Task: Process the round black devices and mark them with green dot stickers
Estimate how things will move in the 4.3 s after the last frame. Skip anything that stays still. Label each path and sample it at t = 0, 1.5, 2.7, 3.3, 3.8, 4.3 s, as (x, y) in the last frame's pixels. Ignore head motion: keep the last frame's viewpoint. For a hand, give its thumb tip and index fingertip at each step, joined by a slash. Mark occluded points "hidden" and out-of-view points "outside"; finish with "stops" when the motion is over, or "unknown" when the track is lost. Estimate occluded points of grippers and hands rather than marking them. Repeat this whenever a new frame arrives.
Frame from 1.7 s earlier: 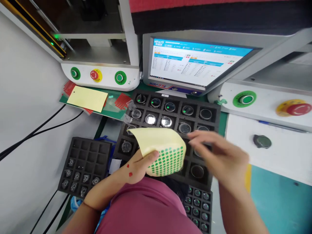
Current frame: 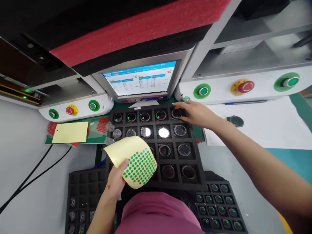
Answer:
yellow sheet of green dot stickers: (133, 161) (124, 176) (131, 167) (134, 170) (126, 173) (127, 172)
green dot sticker: (174, 107) (174, 120) stops
green dot sticker: hidden (133, 167) (178, 135) (177, 137) stops
left hand: (128, 157)/(131, 150) (119, 177)/(135, 155) (124, 166)/(131, 154) (126, 171)/(136, 157) (126, 177)/(134, 162) (126, 176)/(136, 161)
right hand: (180, 117)/(172, 107) (136, 166)/(133, 166) (179, 133)/(181, 136) (154, 157)/(153, 156) (135, 177)/(130, 181) (136, 175)/(133, 179)

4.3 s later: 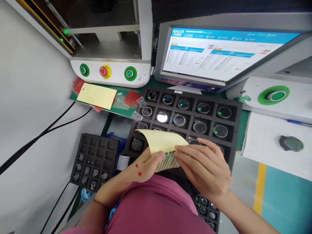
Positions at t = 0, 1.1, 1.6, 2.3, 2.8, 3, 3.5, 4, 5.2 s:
yellow sheet of green dot stickers: (164, 147) (159, 145) (162, 146) (158, 143) (153, 167) (153, 169) (161, 134) (184, 162) (168, 138)
green dot sticker: (174, 151) (195, 127) stops
left hand: (165, 151)/(174, 140) (159, 142)/(169, 139) (161, 147)/(171, 140) (163, 148)/(176, 145) (163, 153)/(154, 163) unknown
right hand: (178, 154)/(175, 156) (192, 126)/(197, 130) (177, 145)/(176, 143) (169, 152)/(164, 152) (170, 163)/(161, 161) (169, 163)/(161, 160) (180, 148)/(187, 135) (194, 148)/(184, 151) (183, 154)/(181, 155)

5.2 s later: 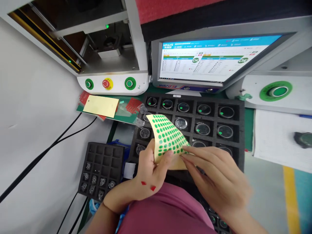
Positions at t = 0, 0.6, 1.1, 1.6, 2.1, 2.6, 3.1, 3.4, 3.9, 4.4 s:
yellow sheet of green dot stickers: (168, 142) (147, 140) (149, 140) (148, 143) (132, 136) (128, 137) (130, 143) (132, 140) (128, 138) (113, 139)
green dot sticker: (181, 152) (179, 124) stops
green dot sticker: hidden hidden hidden (161, 148) (175, 123) (161, 122) (160, 124) stops
green dot sticker: hidden hidden hidden hidden hidden hidden (142, 143) (144, 143) (141, 142) (146, 118)
left hand: (172, 151)/(175, 144) (146, 142)/(152, 148) (145, 144)/(156, 141) (147, 147)/(153, 148) (129, 139)/(130, 135) (121, 140)/(124, 135) (128, 144)/(138, 137) (129, 143)/(141, 140) (125, 143)/(136, 134) (107, 143)/(113, 138)
right hand: (185, 157)/(182, 158) (178, 125)/(179, 128) (175, 129)/(176, 129) (165, 150)/(162, 151) (175, 127)/(174, 130) (163, 123)/(163, 125) (144, 144)/(140, 144) (148, 144)/(146, 147) (144, 145)/(143, 148) (147, 118)/(148, 120)

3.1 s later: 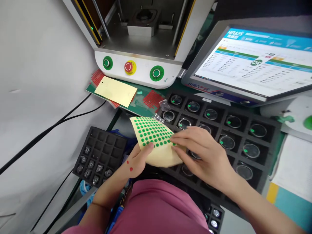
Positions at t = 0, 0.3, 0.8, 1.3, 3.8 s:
yellow sheet of green dot stickers: (156, 140) (158, 136) (153, 133) (130, 130) hidden
green dot sticker: (172, 143) (174, 143) (170, 142) (167, 114) hidden
left hand: (155, 141)/(161, 134) (157, 141)/(165, 139) (152, 140)/(159, 130) (126, 133)/(129, 129) unknown
right hand: (176, 146)/(172, 144) (179, 146)/(177, 149) (173, 146)/(172, 150) (168, 114)/(169, 118) (162, 135)/(161, 136)

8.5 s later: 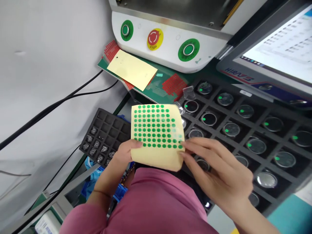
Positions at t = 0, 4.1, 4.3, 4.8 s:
yellow sheet of green dot stickers: (157, 135) hidden (165, 121) (164, 120)
green dot sticker: hidden (242, 152) (245, 155) (216, 147)
right hand: (185, 152)/(182, 148) (242, 154)/(239, 157) (243, 153)/(238, 155) (218, 147)/(215, 152)

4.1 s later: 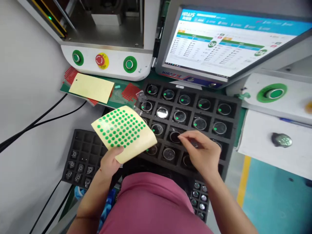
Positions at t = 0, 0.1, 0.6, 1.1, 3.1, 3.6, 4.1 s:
yellow sheet of green dot stickers: hidden (118, 129) (118, 128) (138, 135) (155, 195) (160, 175) (191, 199)
green dot sticker: (179, 136) (186, 138) (171, 137) hidden (173, 143) (173, 143) hidden
right hand: (180, 137)/(179, 141) (185, 136)/(184, 139) (171, 137)/(173, 142) (165, 145)/(164, 143) (168, 211)/(162, 215) (185, 195)/(191, 182) (202, 197)/(193, 185)

